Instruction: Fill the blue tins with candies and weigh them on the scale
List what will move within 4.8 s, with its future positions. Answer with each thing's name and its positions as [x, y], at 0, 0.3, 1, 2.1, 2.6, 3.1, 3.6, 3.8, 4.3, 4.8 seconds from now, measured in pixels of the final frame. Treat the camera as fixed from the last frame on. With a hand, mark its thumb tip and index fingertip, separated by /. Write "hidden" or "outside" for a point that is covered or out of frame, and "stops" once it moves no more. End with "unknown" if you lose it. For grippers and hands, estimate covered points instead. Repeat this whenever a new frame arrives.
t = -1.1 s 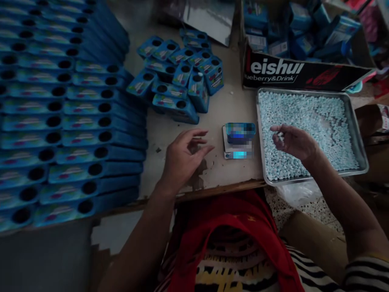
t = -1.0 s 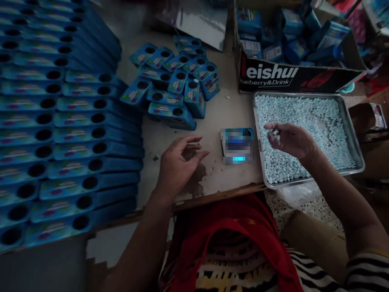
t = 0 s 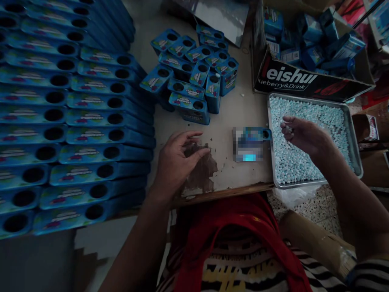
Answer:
blue candy tin: [257, 136] [257, 136] [266, 135] [120, 44] [114, 46] stops
blue candy tin: [189, 106] [189, 106] [189, 106] [251, 133] [256, 135] [256, 135] [256, 135] [256, 135] [256, 135] [275, 123]
left hand: [209, 150]/[203, 134] [218, 148]/[213, 134] [259, 143]/[267, 129] [140, 56]/[147, 45] [190, 167]/[205, 147] [213, 157]/[228, 144] [222, 145]/[229, 128] [233, 147]/[235, 125] [247, 145]/[244, 122] [286, 139]/[290, 142]
right hand: [282, 127]/[283, 121] [282, 124]/[281, 126] [291, 109]/[291, 114] [258, 136]/[256, 137] [302, 127]/[304, 132] unknown

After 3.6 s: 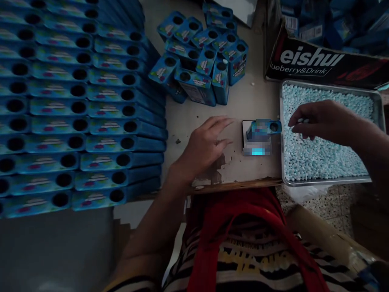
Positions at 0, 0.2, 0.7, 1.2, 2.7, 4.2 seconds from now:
blue candy tin: [265, 129] [265, 129] [266, 128] [286, 116] [261, 129] [260, 128]
left hand: [230, 138]/[236, 121] [241, 140]/[243, 117] [255, 138]/[253, 114] [298, 134]/[304, 137] [261, 133]/[263, 124] [262, 133]/[262, 121]
right hand: [288, 132]/[289, 129] [283, 129]/[281, 128] [286, 125]/[283, 124] [305, 121]/[295, 127] [299, 136]/[296, 131] [281, 129]/[279, 128]

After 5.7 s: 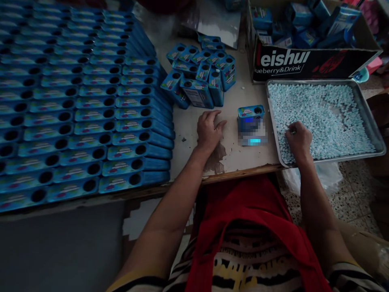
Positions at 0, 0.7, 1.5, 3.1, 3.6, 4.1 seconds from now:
blue candy tin: [250, 114] [210, 37] [145, 54] [140, 53] stops
blue candy tin: [196, 91] [196, 91] [194, 86] [256, 124] stops
left hand: [223, 121]/[220, 112] [206, 50]/[196, 14] [149, 49]/[149, 41] unknown
right hand: [289, 131]/[287, 128] [288, 123]/[295, 119] [190, 89]/[191, 94] [314, 115]/[317, 120] [304, 126]/[305, 128] [292, 119]/[295, 114]

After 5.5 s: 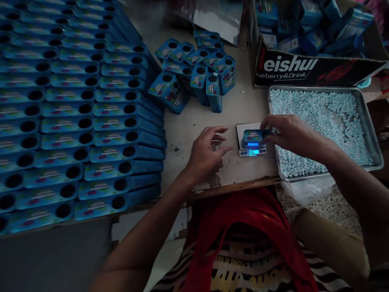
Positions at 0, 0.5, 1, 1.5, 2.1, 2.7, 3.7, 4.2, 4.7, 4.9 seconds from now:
blue candy tin: [257, 136] [257, 136] [257, 136] [256, 135] [274, 131] [255, 133] [258, 133] [256, 131] outside outside
left hand: [232, 147]/[228, 130] [228, 147]/[226, 135] [232, 151]/[226, 136] [257, 142]/[251, 128] [268, 131]/[271, 124] [254, 142]/[243, 124] [241, 131]/[236, 118] [253, 138]/[257, 115] [121, 0]/outside outside
right hand: [269, 136]/[261, 132] [268, 124]/[267, 122] [295, 140]/[295, 135] [292, 119]/[292, 123] [293, 123]/[286, 131] [275, 123]/[272, 127] [295, 130]/[298, 123] [304, 120]/[303, 119] [247, 93]/[238, 87] [224, 87]/[216, 84]

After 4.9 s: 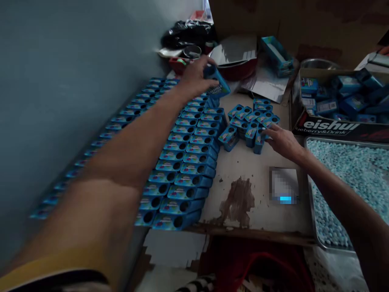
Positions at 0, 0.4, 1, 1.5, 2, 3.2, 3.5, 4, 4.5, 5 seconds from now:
blue candy tin: [217, 81] [221, 106] hidden hidden hidden hidden hidden hidden hidden hidden
blue candy tin: [260, 140] [265, 147] [292, 183] [291, 179] stops
left hand: [216, 85]/[215, 66] [229, 107]/[228, 103] [227, 124]/[224, 109] [242, 204]/[253, 198] [266, 188]/[273, 169] [262, 187]/[268, 171] [275, 177]/[275, 170] [290, 173]/[289, 172] [330, 181]/[331, 181] [284, 182]/[274, 159]
right hand: [268, 138]/[262, 135] [269, 145]/[271, 145] [303, 187]/[302, 183] [329, 203]/[323, 196] [334, 196]/[339, 197] [308, 172]/[300, 172] [332, 197]/[328, 179] [335, 200]/[335, 200] [355, 191]/[347, 190] [343, 190]/[343, 191]

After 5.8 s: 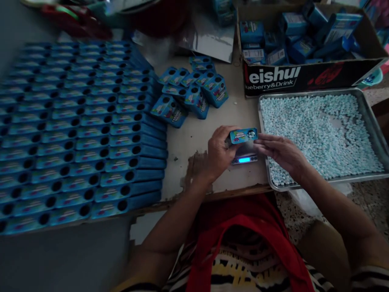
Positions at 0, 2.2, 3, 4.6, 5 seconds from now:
blue candy tin: [196, 101] [196, 101] [196, 101] [259, 131] [239, 140]
left hand: [245, 140]/[242, 131] [153, 152]/[159, 137] [235, 157]/[233, 134] [258, 132]/[258, 124] [242, 148]/[232, 132]
right hand: [265, 138]/[261, 137] [294, 159]/[289, 146] [290, 146]/[288, 145] unknown

